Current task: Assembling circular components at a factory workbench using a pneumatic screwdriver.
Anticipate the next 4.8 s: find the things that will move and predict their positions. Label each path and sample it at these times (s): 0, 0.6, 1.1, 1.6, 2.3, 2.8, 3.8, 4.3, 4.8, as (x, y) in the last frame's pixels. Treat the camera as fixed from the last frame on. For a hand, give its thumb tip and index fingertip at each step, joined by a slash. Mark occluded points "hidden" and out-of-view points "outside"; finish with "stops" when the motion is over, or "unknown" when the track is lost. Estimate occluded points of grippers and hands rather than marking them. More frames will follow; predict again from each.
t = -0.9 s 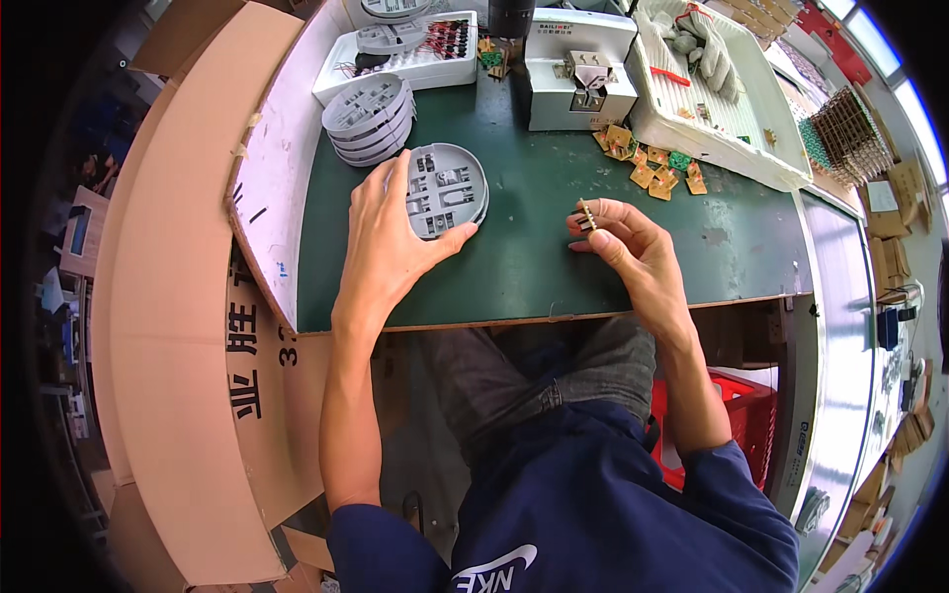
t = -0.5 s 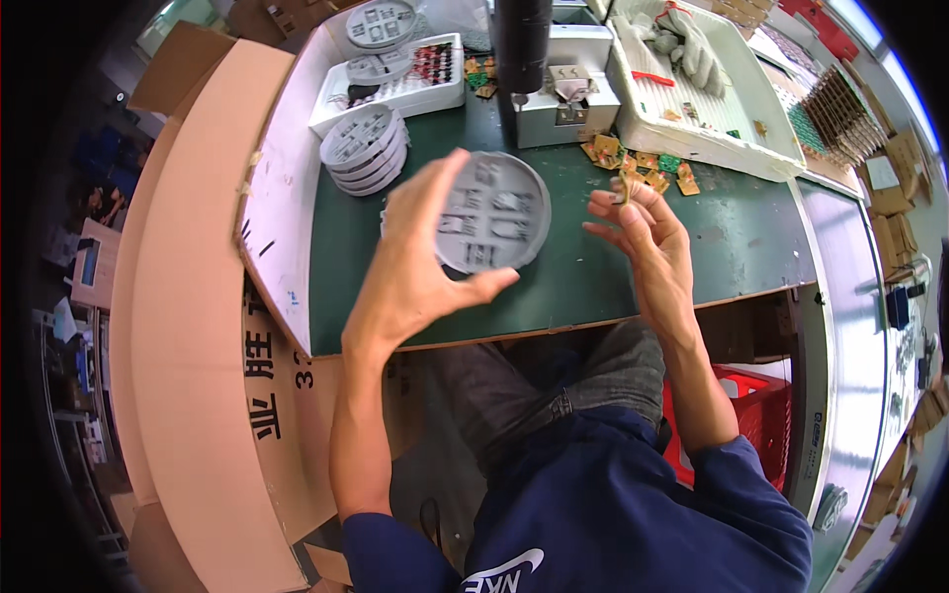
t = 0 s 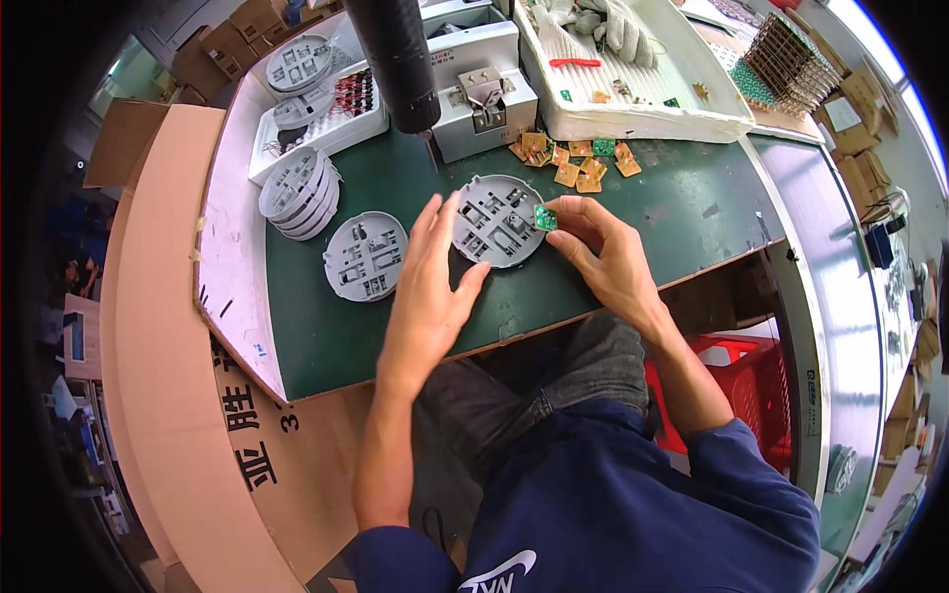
round gray plastic housing: (497, 221) (513, 227) (502, 238) stops
small green circuit board: (544, 218) (600, 193) (483, 200) (479, 206) (482, 208) stops
black pneumatic screwdriver: (397, 62) (397, 62) (397, 62) (397, 62) (397, 62) (397, 62) (476, 35) (496, 79) (475, 100)
left hand: (496, 268)/(457, 191) (529, 287)/(489, 169) (532, 271)/(443, 181) (525, 279)/(457, 197) (528, 281)/(468, 208) (544, 278)/(471, 210) stops
right hand: (552, 235)/(550, 209) (602, 207)/(592, 182) (501, 205)/(486, 178) (495, 211)/(486, 186) (502, 212)/(495, 193) (503, 217)/(499, 206) outside (431, 33)/outside (416, 85)/(435, 78)

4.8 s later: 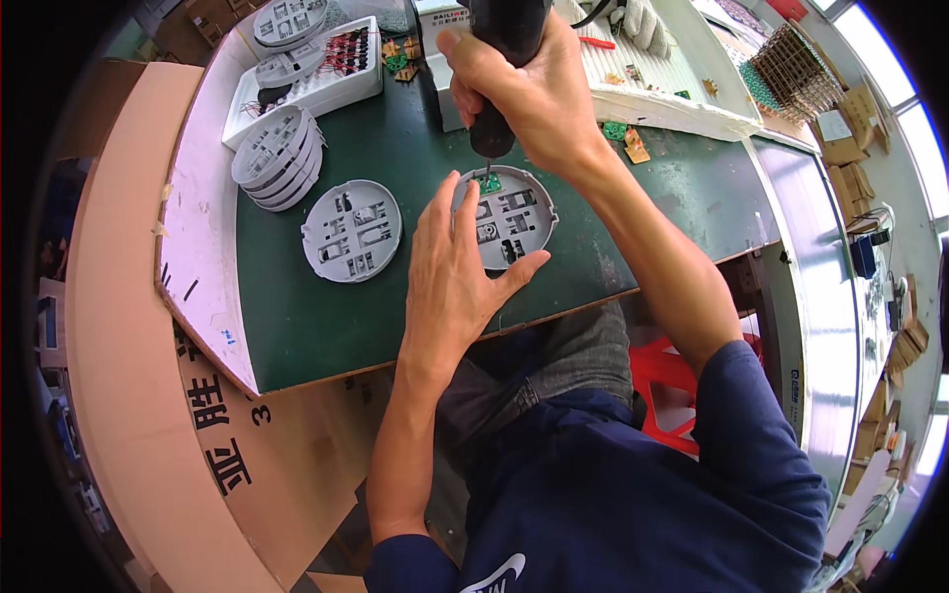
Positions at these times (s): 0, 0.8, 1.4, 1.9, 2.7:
round gray plastic housing: (499, 218) (497, 219) (493, 225) (569, 172) (705, 192)
round gray plastic housing: (351, 231) (351, 231) (354, 236) (356, 244) (455, 215)
small green circuit board: (488, 184) (488, 184) (488, 184) (565, 146) hidden
black pneumatic screwdriver: (504, 59) (476, 59) outside stops
right hand: (440, 33)/(458, 30) (416, 31)/(448, 47) (448, 104)/(463, 27) (597, 217)/(571, 178) (705, 153)/(718, 140)

